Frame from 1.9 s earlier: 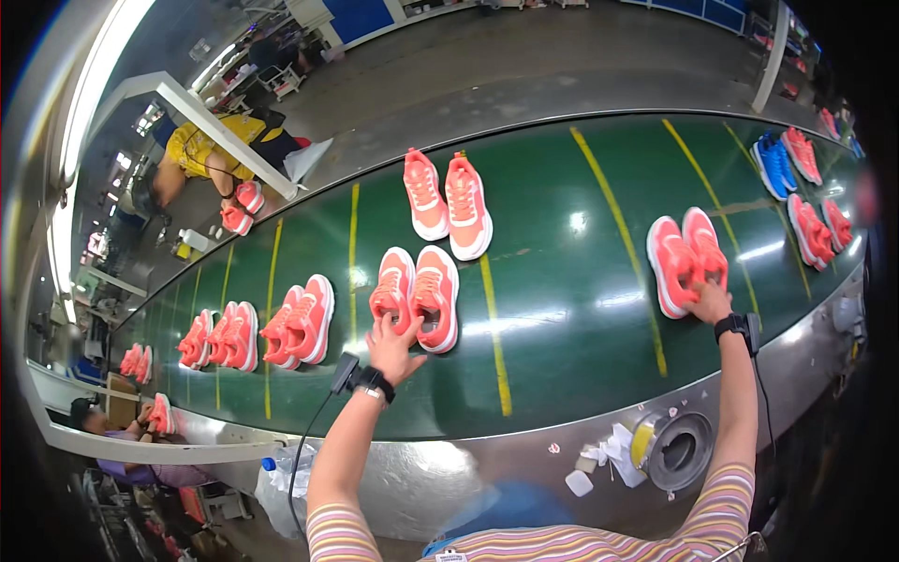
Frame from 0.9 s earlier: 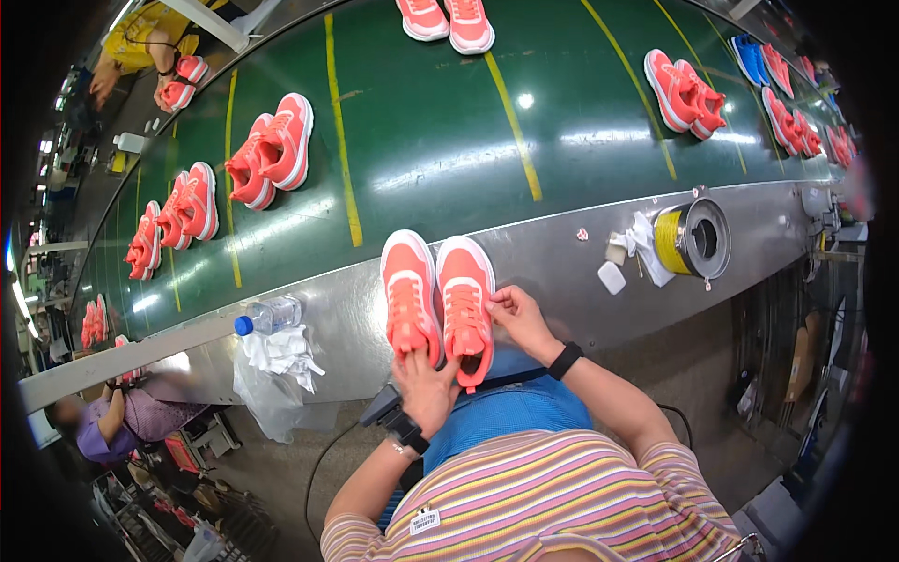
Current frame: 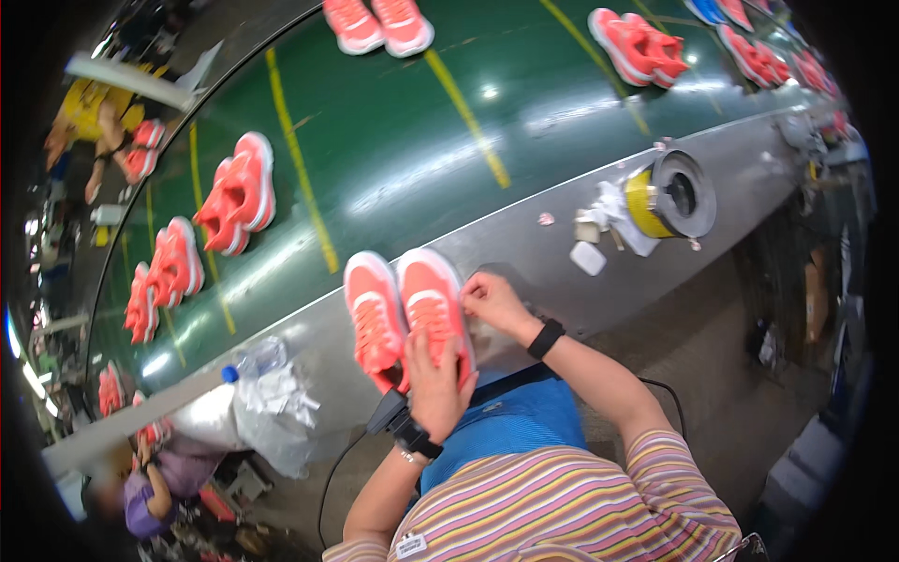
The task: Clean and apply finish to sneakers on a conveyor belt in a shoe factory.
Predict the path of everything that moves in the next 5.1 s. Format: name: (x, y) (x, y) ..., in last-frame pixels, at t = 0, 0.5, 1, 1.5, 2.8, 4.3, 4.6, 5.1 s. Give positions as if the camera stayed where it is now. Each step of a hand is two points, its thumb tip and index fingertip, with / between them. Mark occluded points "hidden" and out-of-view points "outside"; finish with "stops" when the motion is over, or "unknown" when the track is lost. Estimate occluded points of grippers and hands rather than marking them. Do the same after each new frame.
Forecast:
small white cloth: hidden (603, 209) (602, 209) (545, 224) (457, 310) (443, 295) (474, 298) (444, 284)
right hand: (463, 298)/(463, 297) (602, 224)/(604, 217) (602, 217)/(604, 214) (551, 242)/(550, 238) (451, 299)/(450, 294) (452, 296)/(449, 294) (481, 291)/(478, 290) (446, 284)/(449, 279)

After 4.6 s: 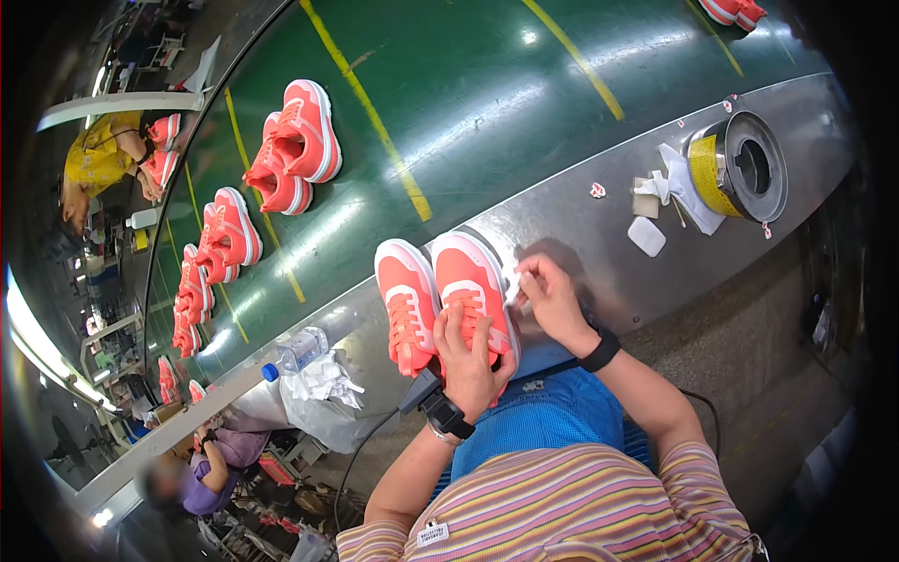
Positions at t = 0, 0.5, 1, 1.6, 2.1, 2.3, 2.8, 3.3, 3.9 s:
coral sneaker with white sole: (407, 306) (407, 306) (407, 306) (391, 303) (368, 314) (368, 314) (368, 314) (386, 348) (380, 343)
small white cloth: (514, 284) (480, 268) (502, 260) (510, 234) (428, 324) (442, 326) (438, 327) (393, 295) (403, 304)
right hand: (522, 276)/(519, 275) (483, 269)/(485, 263) (506, 260)/(506, 257) (514, 229)/(511, 220) (436, 319)/(431, 309) (446, 322)/(443, 310) (437, 325)/(439, 322) (395, 296)/(388, 285) (403, 295)/(398, 296)

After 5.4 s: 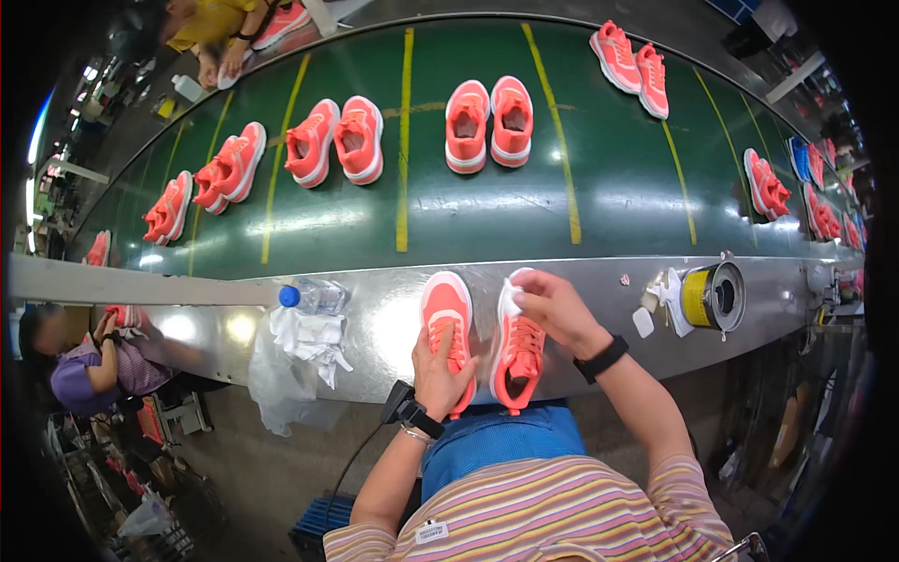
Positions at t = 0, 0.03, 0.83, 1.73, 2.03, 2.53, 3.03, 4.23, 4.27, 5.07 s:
small white cloth: (510, 296) (519, 301) (447, 275) (419, 268) (491, 271) (454, 283) (465, 285) (459, 287) (459, 288) (461, 298)
clear plastic bottle with blue cap: (315, 296) (315, 296) (358, 266) (345, 261) (318, 295) (309, 289) stops
left hand: (471, 361)/(447, 323) (466, 358)/(438, 321) (372, 284)/(350, 240) (351, 277)/(353, 239) (329, 295)/(294, 281) (478, 381)/(454, 332) (472, 379)/(450, 332) stops
right hand: (517, 298)/(510, 286) (527, 301)/(520, 288) (451, 273)/(444, 261) (425, 261)/(422, 253) (487, 269)/(487, 263) (461, 291)/(459, 290) (472, 284)/(469, 281) (464, 289)/(459, 284) stops

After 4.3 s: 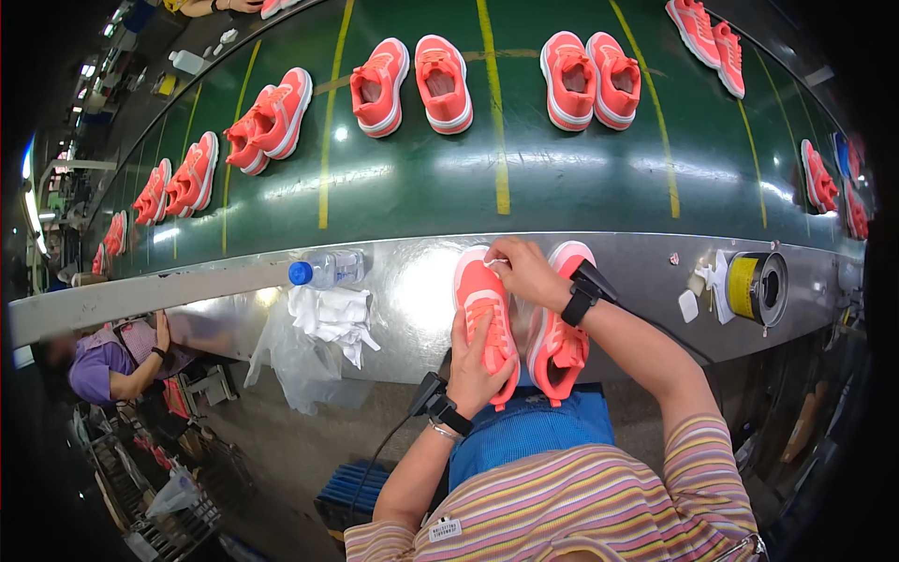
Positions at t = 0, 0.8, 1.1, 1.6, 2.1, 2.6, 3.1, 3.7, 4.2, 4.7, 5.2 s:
coral sneaker with white sole: (483, 318) (480, 318) (485, 315) (484, 315) (484, 312) (486, 310) (492, 314) (504, 313) (523, 311) stops
coral sneaker with white sole: (560, 327) (560, 327) (560, 327) (560, 327) (560, 327) (560, 327) (560, 327) (560, 327) (563, 310) (554, 316) (559, 319)
small white cloth: (493, 261) (495, 272) (491, 230) (496, 278) (501, 275) (492, 268) (619, 254) (640, 290) (632, 305) (609, 295) (592, 297)
left hand: (510, 359)/(489, 310) (509, 356)/(488, 309) (508, 355)/(489, 309) (507, 355)/(486, 309) (507, 356)/(487, 309) (508, 357)/(487, 309) (506, 358)/(486, 310) (511, 361)/(492, 309) (569, 355)/(568, 310) (556, 347)/(525, 300) (559, 348)/(528, 302)
right hand: (497, 263)/(492, 257) (499, 266)/(495, 263) (495, 229)/(490, 223) (503, 274)/(501, 273) (503, 276)/(501, 272) (497, 270)/(493, 269) (629, 258)/(625, 255) (646, 295)/(645, 288) (629, 308)/(629, 299) (606, 296)/(604, 286) (587, 300)/(585, 291)

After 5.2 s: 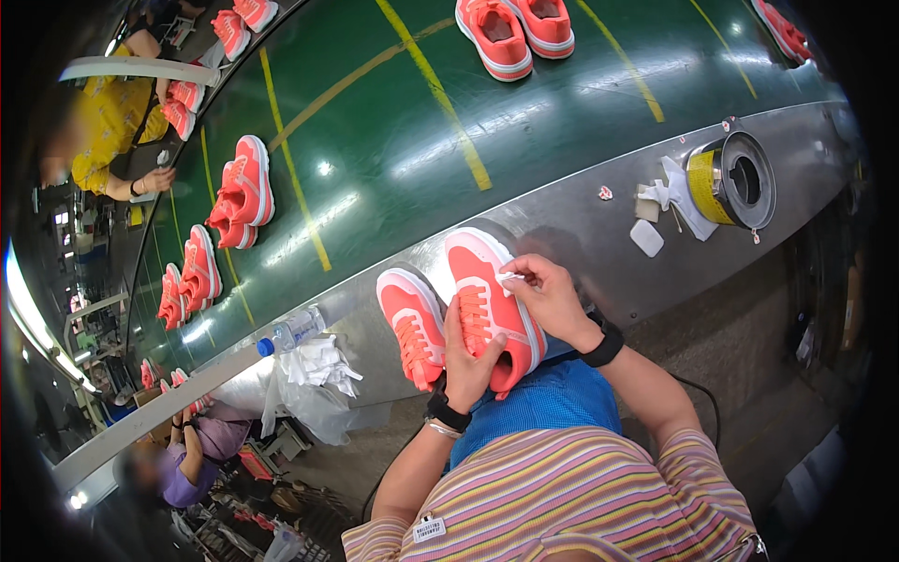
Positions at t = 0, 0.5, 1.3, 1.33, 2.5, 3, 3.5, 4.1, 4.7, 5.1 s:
coral sneaker with white sole: (414, 327) (414, 327) (414, 327) (414, 327) (414, 327) (414, 327) (410, 345) (430, 329) (429, 320) (429, 313)
coral sneaker with white sole: (493, 306) (495, 305) (499, 302) (500, 301) (492, 282) (483, 292) (487, 284) (488, 292) (502, 297) (502, 290)
pair of coral sneakers: (515, 31) (515, 31) (515, 31) (515, 31) (542, 31) (746, 87) (771, 149) stops
small white cloth: (507, 280) (513, 282) (503, 271) (506, 271) (593, 224) stops
left hand: (501, 336)/(460, 299) (505, 332)/(462, 296) (517, 329)/(471, 291) (517, 329)/(471, 290) (518, 331)/(489, 286) (498, 337)/(469, 291) (426, 361)/(386, 327) (430, 355)/(429, 340) unknown
right hand: (506, 283)/(503, 273) (514, 282)/(509, 277) (508, 275)/(502, 263) (508, 275)/(502, 263) (556, 81)/(547, 51) (774, 146)/(770, 123) (807, 210)/(803, 179) (521, 323)/(511, 293) (535, 328)/(522, 297) (526, 321)/(517, 294)

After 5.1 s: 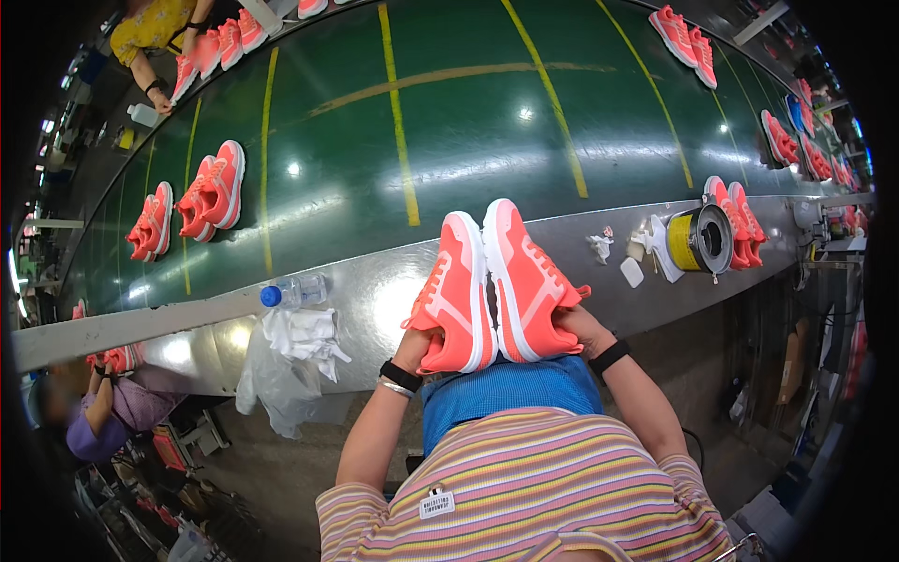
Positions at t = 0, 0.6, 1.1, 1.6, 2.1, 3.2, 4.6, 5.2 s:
coral sneaker with white sole: (455, 294) (454, 288) (448, 290) (465, 305) (464, 322) (468, 320) (458, 319) (446, 312)
coral sneaker with white sole: (530, 281) (530, 277) (522, 280) (547, 266) stops
small white cloth: (600, 247) (600, 247) (600, 247) (601, 248) (489, 326) (500, 344) (495, 326) (502, 301)
left hand: (444, 320)/(447, 300) (441, 308)/(448, 296) (422, 334)/(425, 325) (465, 349)/(459, 345) (473, 368)/(469, 359) (486, 370)/(477, 366) (471, 367)/(471, 358) (454, 359)/(454, 353)
right hand: (539, 314)/(531, 293) (537, 309)/(528, 293) (567, 309)/(562, 295) (599, 250)/(597, 241) (485, 334)/(492, 327) (497, 342)/(505, 341) (498, 324)/(488, 313) (504, 301)/(493, 293)

